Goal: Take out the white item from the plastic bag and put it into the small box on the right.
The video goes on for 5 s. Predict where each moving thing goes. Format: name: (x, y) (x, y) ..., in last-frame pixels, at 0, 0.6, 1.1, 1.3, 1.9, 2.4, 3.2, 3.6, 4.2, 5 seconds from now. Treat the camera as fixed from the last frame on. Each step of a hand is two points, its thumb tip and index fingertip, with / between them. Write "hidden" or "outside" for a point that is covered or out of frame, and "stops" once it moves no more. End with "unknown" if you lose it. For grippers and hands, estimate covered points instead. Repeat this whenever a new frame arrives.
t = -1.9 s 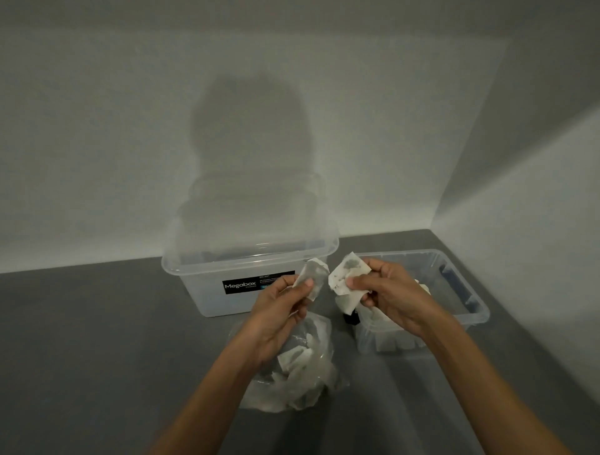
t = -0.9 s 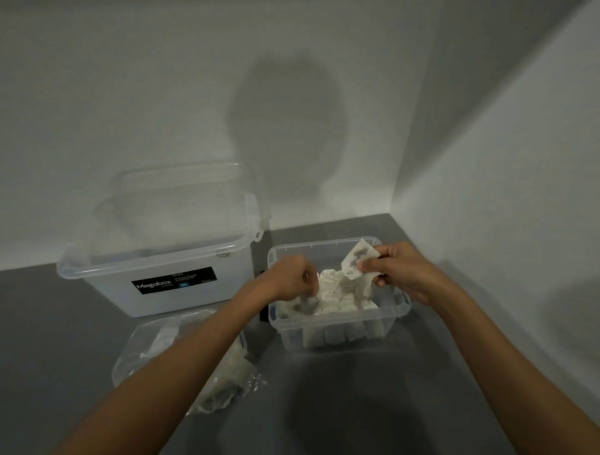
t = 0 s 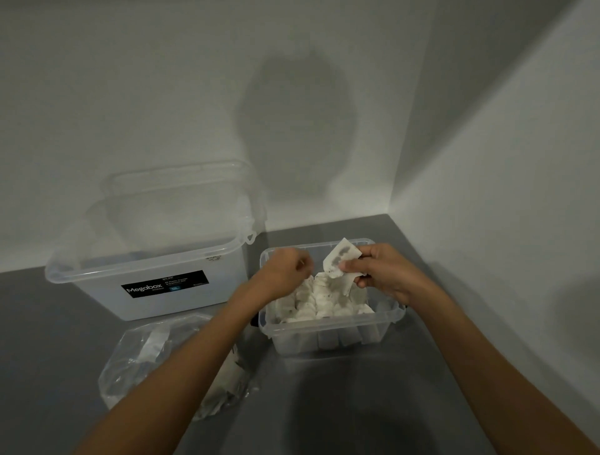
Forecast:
white tea bag: (340, 258) (322, 265) (314, 256) (314, 254) (311, 261) (299, 306) hidden hidden hidden hidden
white tea bag: (349, 282) (348, 270) (346, 259) (337, 268) (334, 271) (333, 273) (332, 261) (321, 254) (307, 262) (308, 314)
left hand: (308, 266)/(309, 269) (315, 255)/(316, 259) (309, 248)/(309, 232) (311, 246)/(312, 229) (316, 249)/(314, 246) (293, 311)/(296, 307) (335, 268)/(333, 264) (321, 258)/(321, 256) (306, 266)/(307, 260) (286, 270)/(285, 271)
right hand: (340, 269)/(335, 265) (329, 264)/(321, 251) (336, 249)/(332, 238) (321, 252)/(318, 243) (317, 255)/(316, 252) (335, 268)/(328, 256) (333, 263)/(318, 241) (326, 249)/(326, 239) (323, 233)/(312, 237) (316, 314)/(305, 316)

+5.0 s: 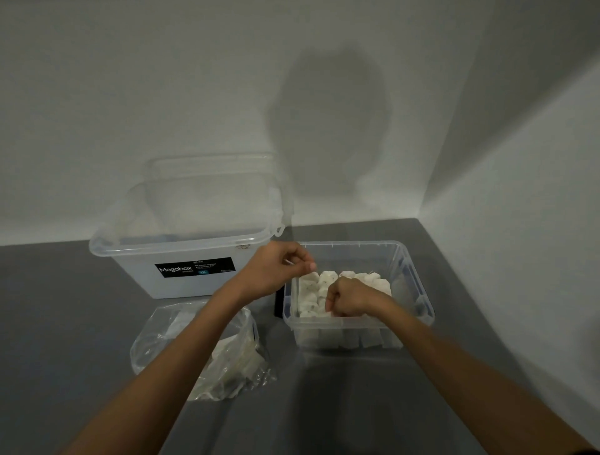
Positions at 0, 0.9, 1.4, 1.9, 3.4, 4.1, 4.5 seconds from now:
white tea bag: hidden hidden hidden hidden (160, 303) (267, 256) (352, 288)
white tea bag: hidden hidden hidden hidden hidden (336, 292) (381, 288)
left hand: (315, 264)/(314, 264) (201, 336)/(208, 338) (235, 344)/(235, 323) (220, 334)/(226, 334) (166, 282)/(178, 289) (266, 235)/(266, 243) (357, 275)/(351, 277)
right hand: (339, 311)/(328, 312) (210, 295)/(205, 296) (233, 328)/(220, 328) (221, 320)/(209, 316) (157, 305)/(160, 308) (334, 270)/(334, 266) (381, 276)/(379, 273)

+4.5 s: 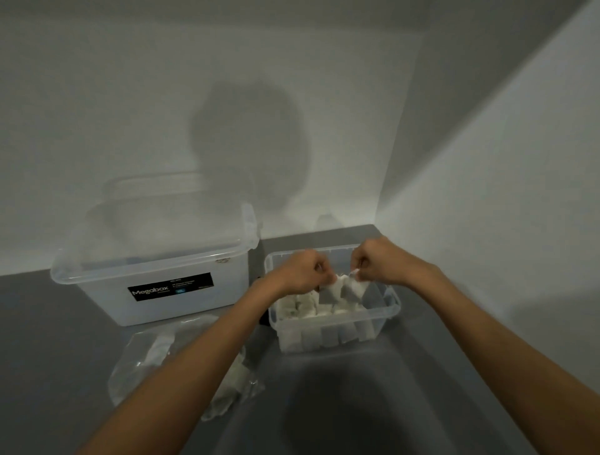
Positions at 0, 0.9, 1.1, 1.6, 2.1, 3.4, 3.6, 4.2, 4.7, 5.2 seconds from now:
white tea bag: (332, 289) (326, 301) (327, 294) hidden hidden hidden hidden hidden hidden hidden
white tea bag: (356, 286) (335, 302) (337, 296) hidden hidden hidden hidden hidden hidden hidden
white tea bag: hidden hidden hidden hidden hidden (176, 344) (170, 334) (163, 334) (154, 327) (162, 315)
white tea bag: hidden hidden hidden hidden hidden hidden hidden hidden (191, 378) (186, 315)
left hand: (336, 276)/(330, 279) (326, 313)/(324, 302) (326, 300)/(325, 293) (253, 272)/(254, 273) (164, 377)/(174, 380) (180, 329)/(183, 318) (173, 318)/(173, 316) (164, 314)/(166, 318) (149, 309)/(151, 305) (154, 308)/(165, 307)
right hand: (356, 275)/(354, 273) (343, 309)/(335, 301) (342, 296)/(337, 290) (265, 274)/(262, 271) (199, 352)/(193, 355) (188, 324)/(186, 322) (176, 318)/(178, 307) (171, 324)/(174, 322) (194, 366)/(196, 365) (198, 304)/(190, 302)

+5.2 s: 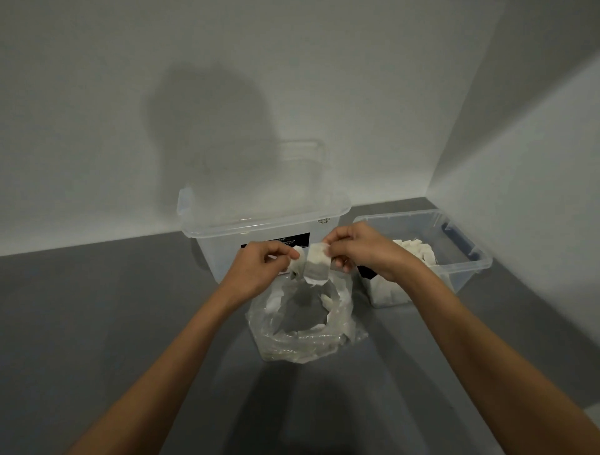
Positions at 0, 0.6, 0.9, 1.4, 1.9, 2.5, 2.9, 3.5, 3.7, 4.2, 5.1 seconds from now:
white tea bag: (296, 263) (341, 241) (378, 234) (434, 213) (441, 217) (429, 236) (419, 237) (405, 233) (390, 248) (385, 250) (381, 249)
white tea bag: (318, 263) (347, 237) (381, 226) (437, 209) (452, 214) (446, 256) hidden hidden hidden hidden hidden
left hand: (289, 257)/(299, 256) (346, 240)/(344, 239) (384, 228)/(376, 229) (435, 212)/(430, 214) (438, 213)/(436, 212) (424, 231)/(424, 225) (414, 229)/(412, 229) (400, 228)/(400, 222) (384, 222)/(385, 218) (382, 222)/(382, 219) (300, 276)/(306, 273)
right hand: (329, 253)/(321, 251) (357, 229)/(355, 230) (379, 205)/(378, 208) (440, 185)/(432, 194) (457, 196)/(453, 199) (453, 249)/(455, 255) (448, 254)/(437, 255) (403, 228)/(403, 229) (391, 242)/(393, 242) (385, 246)/(392, 243) (314, 274)/(306, 274)

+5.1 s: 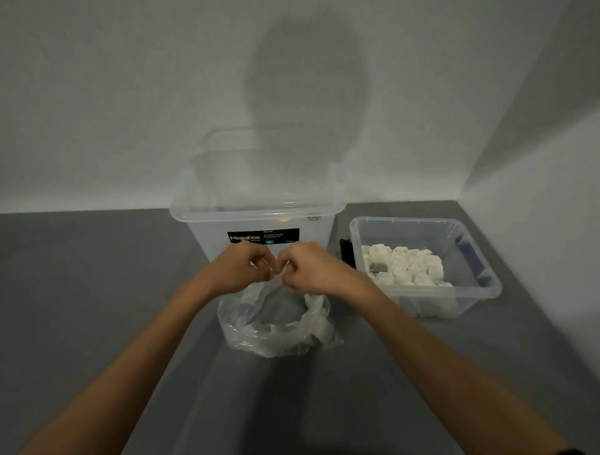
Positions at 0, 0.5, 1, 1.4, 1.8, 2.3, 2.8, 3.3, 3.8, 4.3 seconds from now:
white tea bag: hidden hidden hidden (272, 287) (269, 283) (267, 277) (276, 271) (345, 243) (395, 260) (394, 259)
left hand: (271, 274)/(277, 271) (252, 305)/(260, 300) (253, 300)/(262, 296) (260, 267)/(267, 272) (260, 281)/(261, 274) (246, 262)/(252, 247) (265, 262)/(271, 258) (309, 256)/(311, 245) (361, 269)/(372, 256) (356, 265)/(366, 251)
right hand: (282, 274)/(276, 273) (267, 326)/(274, 323) (275, 314)/(275, 309) (270, 286)/(275, 274) (279, 295)/(280, 275) (269, 288)/(266, 286) (293, 267)/(285, 267) (345, 225)/(343, 223) (402, 248)/(396, 250) (407, 236)/(402, 230)

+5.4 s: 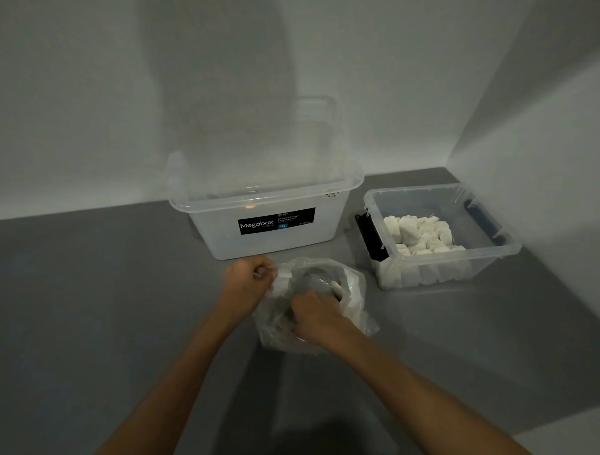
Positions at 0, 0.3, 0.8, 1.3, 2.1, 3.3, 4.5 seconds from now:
white tea bag: hidden (309, 299) (358, 232) (424, 214) (426, 227) stops
white tea bag: hidden hidden (324, 315) (324, 315) (324, 315) (322, 316) (444, 226)
left hand: (272, 270)/(274, 270) (281, 263)/(282, 264) (286, 264)/(290, 267) (290, 265)/(293, 270) (284, 272)/(292, 272) stops
right hand: (291, 316)/(298, 312) (313, 298)/(314, 303) (362, 236)/(363, 243) (437, 216)/(437, 219) (429, 222)/(433, 223) (327, 307)/(328, 301) (446, 215)/(439, 217)

